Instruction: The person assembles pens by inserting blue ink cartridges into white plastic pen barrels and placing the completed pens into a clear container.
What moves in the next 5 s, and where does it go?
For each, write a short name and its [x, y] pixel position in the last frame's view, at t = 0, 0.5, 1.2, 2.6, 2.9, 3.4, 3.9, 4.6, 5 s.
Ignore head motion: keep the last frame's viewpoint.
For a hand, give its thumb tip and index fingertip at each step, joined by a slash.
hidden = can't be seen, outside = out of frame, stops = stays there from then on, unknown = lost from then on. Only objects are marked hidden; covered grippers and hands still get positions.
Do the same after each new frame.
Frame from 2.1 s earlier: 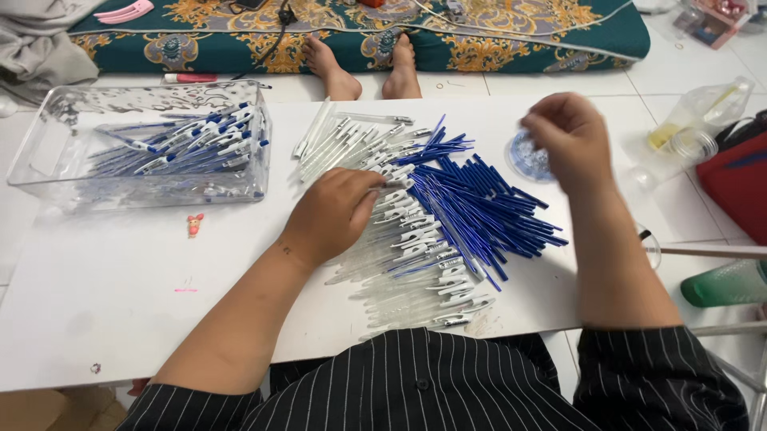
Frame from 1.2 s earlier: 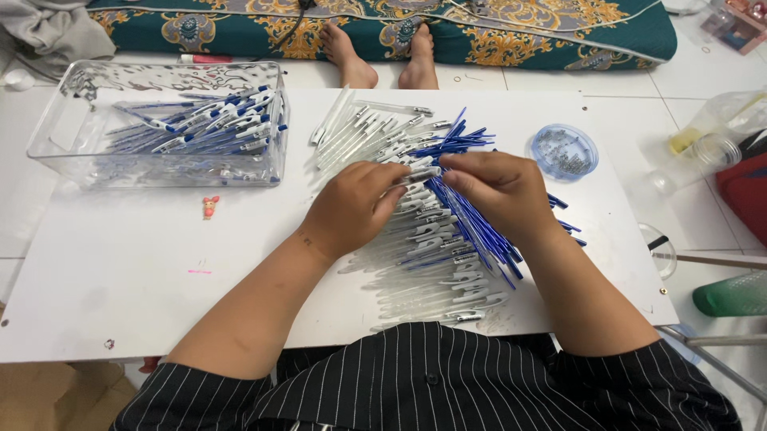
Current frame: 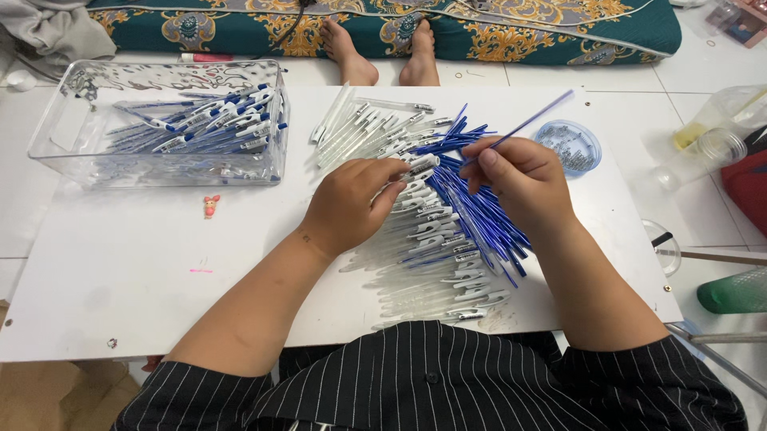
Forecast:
clear pen barrel with white clip: [411, 168] [417, 175] [410, 171] [402, 165] [407, 170] [415, 180] [412, 180] [417, 185] [400, 150]
thin blue ink cartridge: [518, 129] [494, 145] [469, 140] hidden hidden hidden hidden hidden hidden
left hand: [401, 182]/[409, 166] [407, 188]/[417, 164] [401, 182]/[410, 158] [392, 180]/[402, 159] [397, 182]/[407, 165] [403, 189]/[413, 174] [403, 191]/[415, 163] [410, 197]/[422, 170] [378, 158]/[388, 150]
right hand: [483, 155]/[468, 150] [462, 166]/[449, 155] [456, 164]/[462, 130] [475, 154]/[468, 151] [464, 157]/[457, 155] [447, 170]/[439, 174] [451, 165]/[441, 179] [451, 169]/[445, 206] [469, 155]/[455, 160]

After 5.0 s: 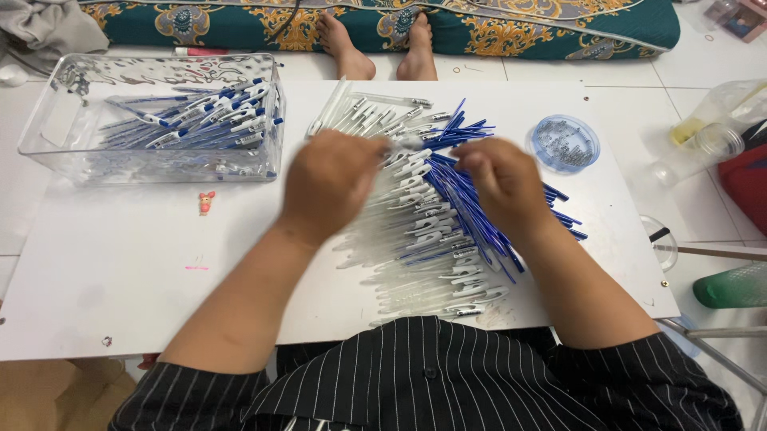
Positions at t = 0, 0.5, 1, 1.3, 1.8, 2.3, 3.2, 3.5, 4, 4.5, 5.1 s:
clear pen barrel with white clip: [400, 145] [230, 98] hidden hidden hidden hidden hidden hidden hidden hidden hidden
clear pen barrel with white clip: hidden hidden hidden hidden hidden [392, 174] [402, 185] [397, 191] [402, 189] [407, 191] [392, 181]
left hand: [378, 152]/[388, 144] [229, 105]/[224, 88] [398, 223]/[400, 200] [388, 209]/[393, 195] [383, 184]/[390, 177] [383, 176]/[390, 176] [421, 199]/[419, 186] [414, 198]/[411, 193] [402, 197]/[399, 191] [399, 198]/[401, 195] [408, 184]/[408, 173]
right hand: [470, 150]/[456, 155] [539, 104]/[537, 125] [565, 117]/[560, 121] [560, 142]/[562, 134] [561, 123]/[562, 118] [516, 147]/[515, 147] [433, 177]/[432, 193] [425, 192]/[423, 193] [445, 182]/[443, 178] [436, 186]/[425, 187] [462, 160]/[454, 164]

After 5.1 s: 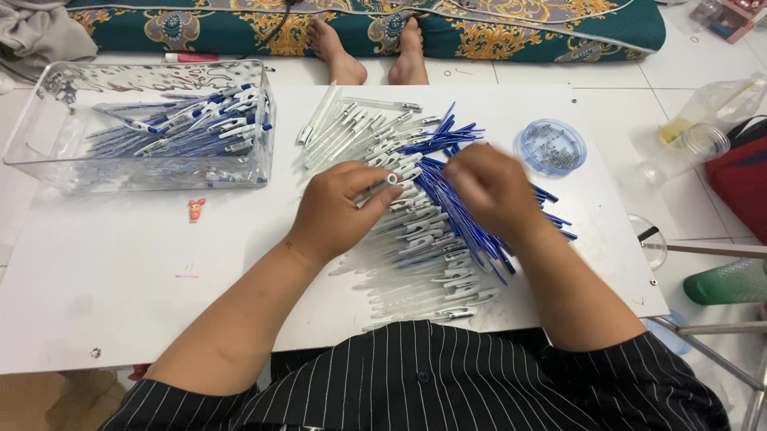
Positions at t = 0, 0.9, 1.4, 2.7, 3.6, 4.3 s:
clear pen barrel with white clip: [381, 186] [373, 191] [372, 185] [363, 162] [389, 164] [403, 176]
left hand: [397, 189]/[397, 177] [375, 205]/[370, 193] [372, 195]/[372, 177] [357, 170]/[361, 158] [372, 178]/[383, 164] [389, 191]/[401, 174]
right hand: [451, 163]/[443, 167] [465, 160]/[461, 150] [454, 182]/[451, 172] [464, 213]/[467, 210] [460, 165]/[452, 160] [434, 182]/[433, 131]

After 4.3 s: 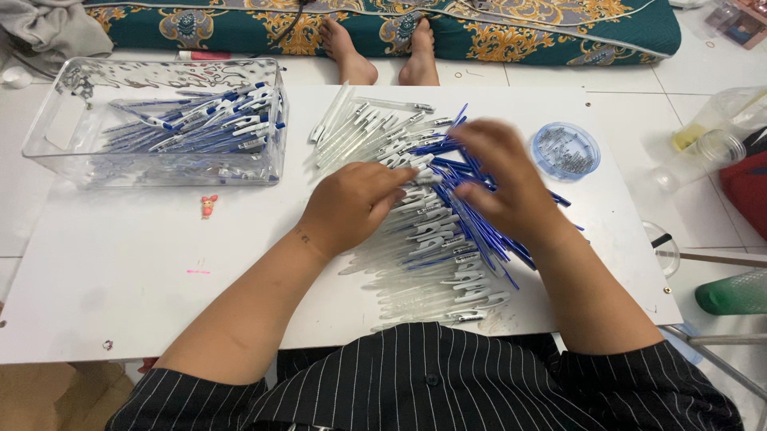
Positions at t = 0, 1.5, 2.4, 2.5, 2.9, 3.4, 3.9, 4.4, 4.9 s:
clear pen barrel with white clip: [417, 176] [401, 166] [408, 182] [408, 181] [407, 181] [409, 186] [411, 181] [243, 77] hidden
left hand: [403, 191]/[415, 174] [389, 179]/[397, 160] [396, 188]/[404, 175] [397, 188]/[403, 174] [395, 187]/[402, 176] [396, 191]/[404, 180] [398, 191]/[404, 175] [240, 92]/[231, 72] [348, 135]/[336, 154]
right hand: [449, 183]/[450, 131] [472, 159]/[467, 155] [444, 182]/[438, 178] [446, 180]/[442, 168] [450, 178]/[445, 172] [445, 176]/[443, 179] [448, 172]/[444, 176] [542, 118]/[540, 109] [565, 117]/[563, 115]

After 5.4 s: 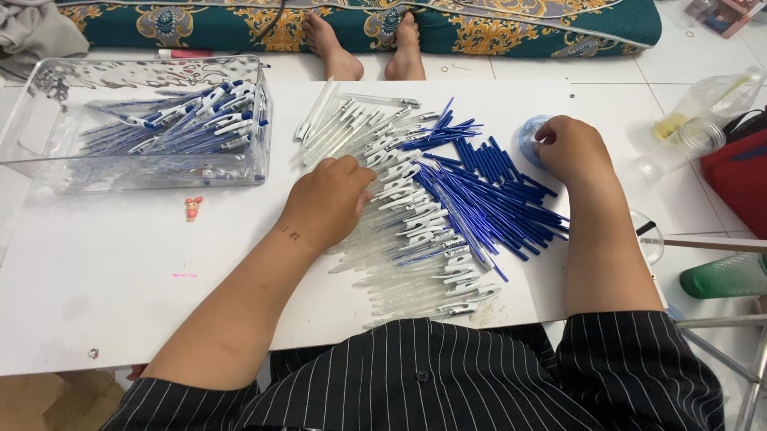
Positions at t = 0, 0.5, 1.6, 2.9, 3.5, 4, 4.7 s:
clear pen barrel with white clip: hidden hidden [375, 159] [401, 170] [403, 173] [382, 154] [384, 154]
left hand: [367, 194]/[365, 187] [365, 198]/[370, 176] [360, 174]/[366, 163] [382, 177]/[392, 167] [386, 182]/[392, 170] [372, 170]/[375, 156] [373, 172]/[381, 159]
right hand: [542, 147]/[542, 134] [552, 148]/[550, 132] [552, 151]/[551, 143] [441, 166]/[440, 153] [432, 175]/[430, 155] [448, 179]/[441, 167] [464, 152]/[446, 137]

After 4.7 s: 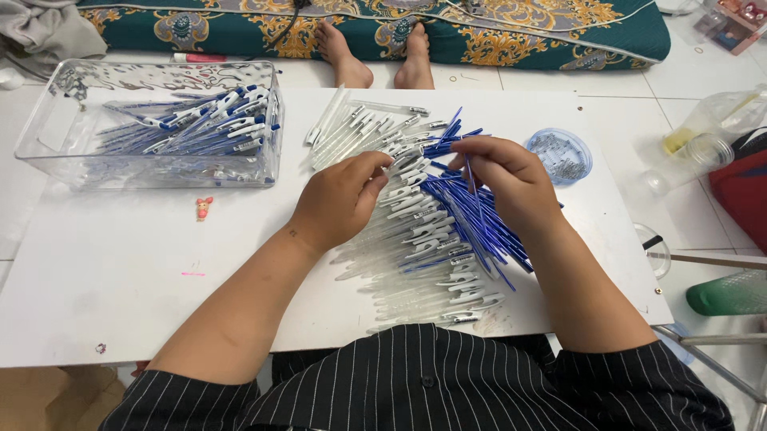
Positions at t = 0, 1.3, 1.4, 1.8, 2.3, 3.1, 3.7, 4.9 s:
clear pen barrel with white clip: [393, 160] [392, 157] [393, 156] [401, 166] [402, 166] [411, 177] [407, 180] [421, 192]
left hand: [382, 177]/[390, 165] [381, 175]/[385, 161] [380, 174]/[383, 161] [383, 180]/[388, 165] [385, 183]/[390, 168] [392, 187]/[402, 175] [393, 184]/[403, 174] [404, 198]/[415, 190]
right hand: [472, 161]/[455, 145] [489, 152]/[492, 147] [493, 169]/[493, 162] [500, 178]/[502, 163] [520, 166]/[517, 157] [457, 163]/[444, 153] [451, 179]/[456, 165] [458, 178]/[436, 161]

